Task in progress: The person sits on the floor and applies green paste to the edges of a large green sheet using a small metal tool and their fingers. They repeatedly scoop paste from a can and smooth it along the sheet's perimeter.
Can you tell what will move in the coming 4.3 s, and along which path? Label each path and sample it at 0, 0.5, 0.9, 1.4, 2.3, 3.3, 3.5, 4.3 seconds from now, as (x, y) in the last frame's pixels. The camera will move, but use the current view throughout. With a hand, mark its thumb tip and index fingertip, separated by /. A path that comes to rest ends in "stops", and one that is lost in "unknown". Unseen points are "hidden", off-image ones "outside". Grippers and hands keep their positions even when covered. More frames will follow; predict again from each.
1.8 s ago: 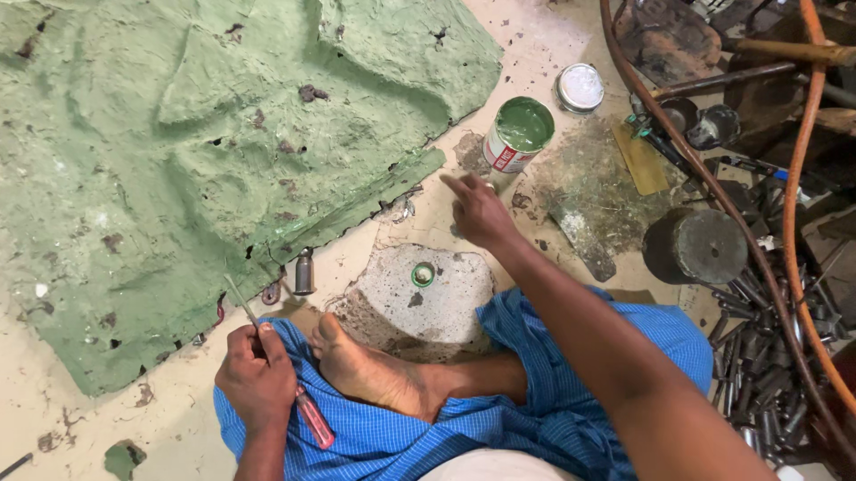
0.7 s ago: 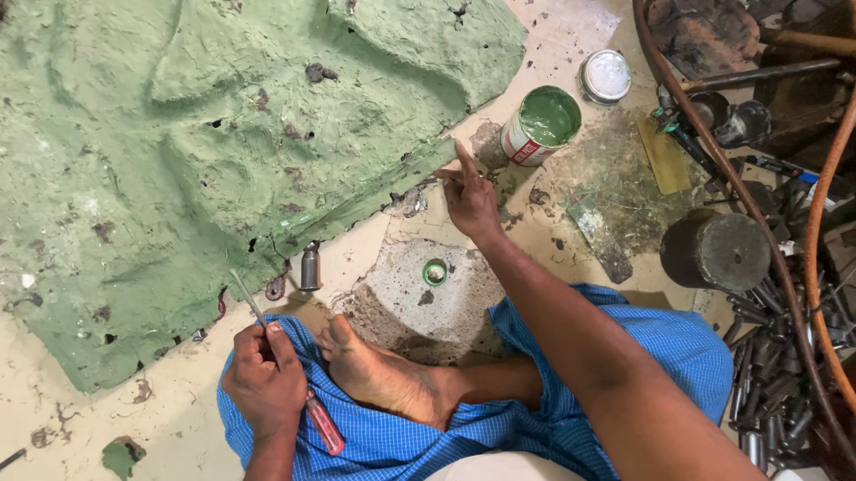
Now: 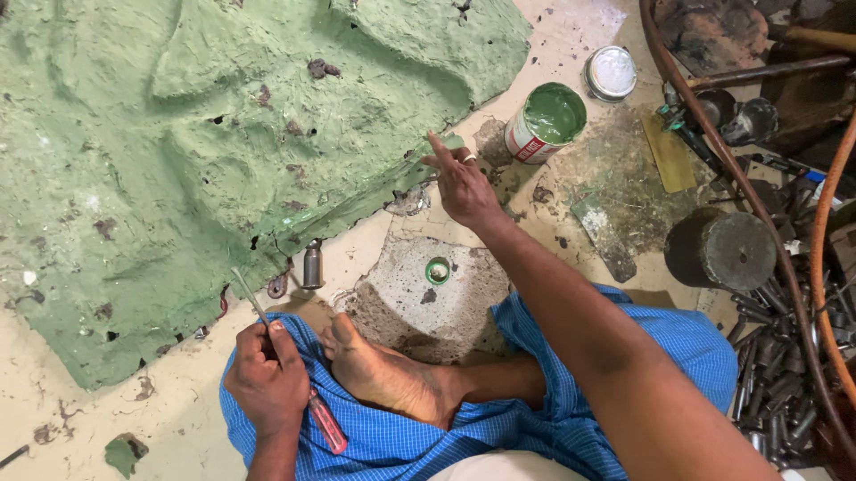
right hand: (444, 171)/(431, 130) (442, 173)/(431, 129) (440, 173)/(430, 130) (439, 172)/(428, 130) (425, 210)/(444, 180) (451, 163)/(425, 136) (446, 166)/(416, 138) (441, 159)/(415, 133)

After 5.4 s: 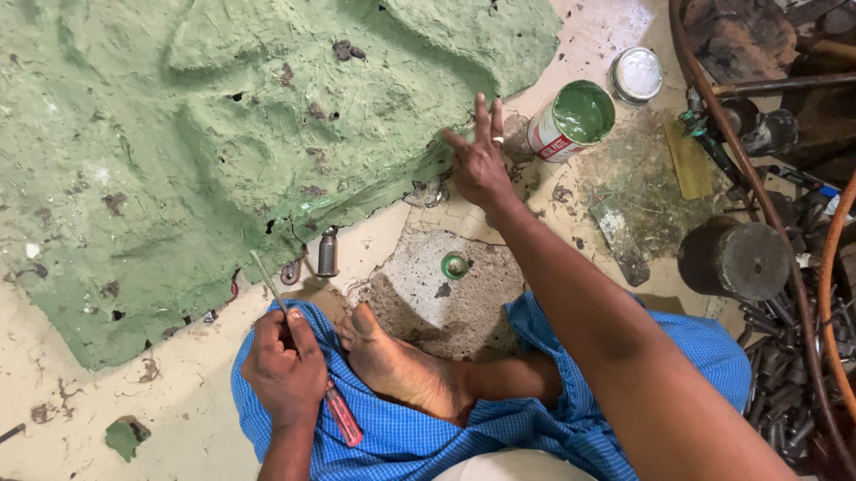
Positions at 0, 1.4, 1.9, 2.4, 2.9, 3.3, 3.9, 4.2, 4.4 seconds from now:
right hand: (465, 155)/(438, 137) (457, 179)/(444, 153) (455, 177)/(450, 151) (445, 171)/(440, 145) (437, 187)/(430, 161) (436, 192)/(423, 166) (494, 254)/(488, 220) (625, 245)/(634, 214) (633, 228)/(644, 203)

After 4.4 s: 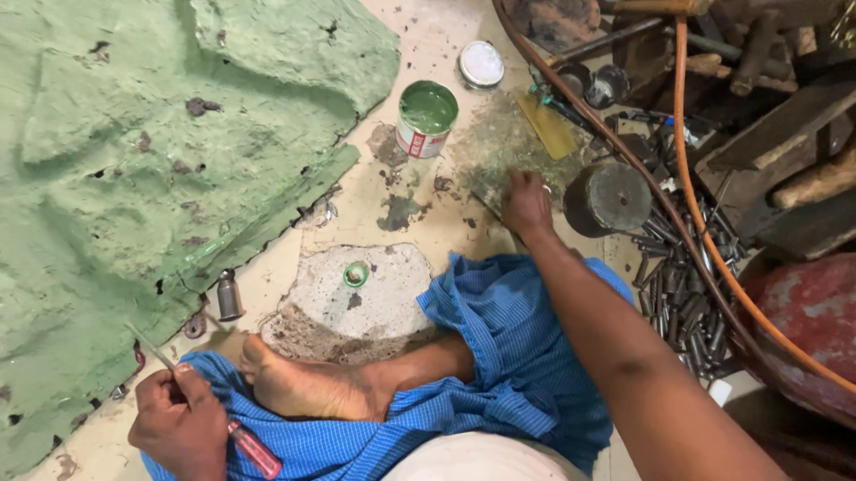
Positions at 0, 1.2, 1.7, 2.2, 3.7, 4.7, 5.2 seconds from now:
red-handled screwdriver: (209, 405) (205, 405) (197, 408) (195, 406) (192, 413) (206, 424) (201, 409)
flat metal scraper blade: (502, 210) (508, 223) (478, 226) (492, 222) (504, 227) (491, 226) (491, 226)
left hand: (182, 373)/(184, 383) (180, 372)/(182, 387) (173, 378)/(173, 387) (176, 381)/(175, 394) (174, 389)/(180, 399) (171, 372)/(173, 388) (165, 369)/(163, 382)
right hand: (510, 199)/(512, 174) (510, 225)/(527, 177) (482, 228)/(486, 188) (501, 238)/(497, 198) (495, 227)/(506, 188) (493, 228)/(483, 193) (483, 227)/(473, 191)

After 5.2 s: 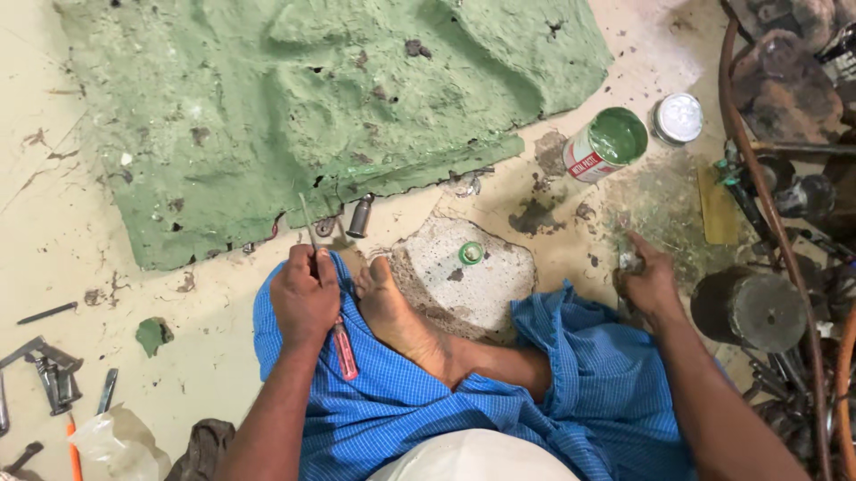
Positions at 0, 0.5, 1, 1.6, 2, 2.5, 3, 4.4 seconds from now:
right hand: (617, 274)/(624, 236) (507, 239)/(523, 194) (407, 205)/(408, 158) (394, 200)/(405, 153) (392, 197)/(402, 153) (396, 197)/(394, 159) stops

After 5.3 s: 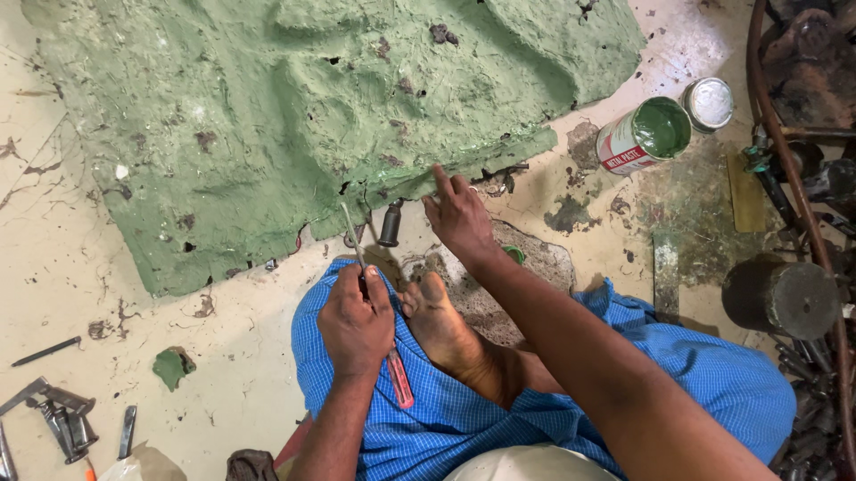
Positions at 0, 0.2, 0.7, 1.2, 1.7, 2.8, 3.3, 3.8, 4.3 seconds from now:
red-handled screwdriver: (379, 313) (378, 312) (379, 313) (378, 312) (379, 312) (378, 349) (209, 467) (273, 413) (278, 402)
left hand: (370, 270)/(364, 273) (370, 270)/(364, 273) (370, 270)/(365, 274) (370, 270)/(363, 271) (370, 269)/(364, 272) (369, 299)/(365, 302) (201, 434)/(201, 438) (263, 404)/(260, 399) (265, 388)/(260, 385)
right hand: (426, 202)/(439, 162) (425, 204)/(433, 164) (428, 206)/(427, 169) (441, 206)/(442, 170) (452, 211)/(437, 173) (546, 340)/(560, 301) (548, 332)/(564, 294) (537, 314)/(557, 270) (546, 306)/(566, 266)

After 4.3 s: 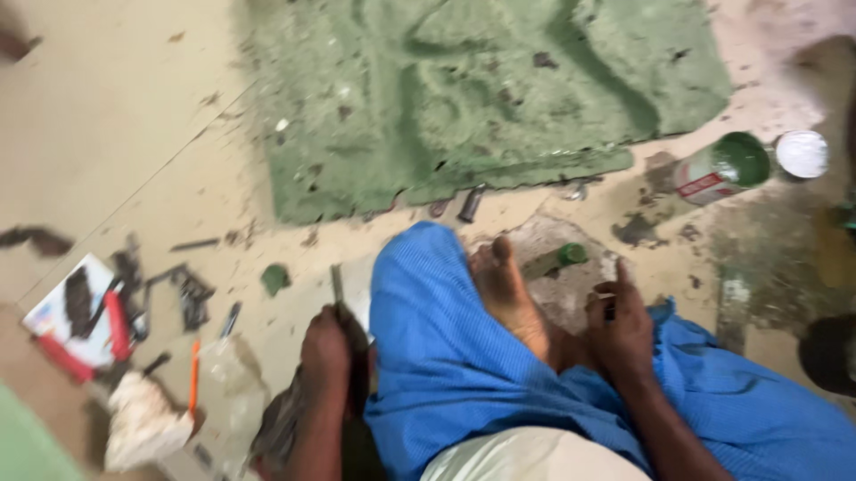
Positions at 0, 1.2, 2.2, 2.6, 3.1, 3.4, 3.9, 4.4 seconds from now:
red-handled screwdriver: (342, 334) (606, 342) (762, 302) (705, 287) (693, 295) (693, 295) hidden hidden
left hand: (336, 319)/(332, 317) (613, 324)/(603, 323) (527, 367)/(533, 350) (526, 346)/(528, 328) (526, 329)/(527, 309) (532, 322)/(532, 303) (563, 396)/(561, 379) (343, 416)/(313, 382)
right hand: (595, 300)/(620, 262) (609, 374)/(652, 327) (733, 329)/(798, 288) (708, 304)/(716, 270) (748, 334)/(785, 316) (707, 328)/(782, 320) (660, 275)/(708, 258) (481, 233)/(458, 219)

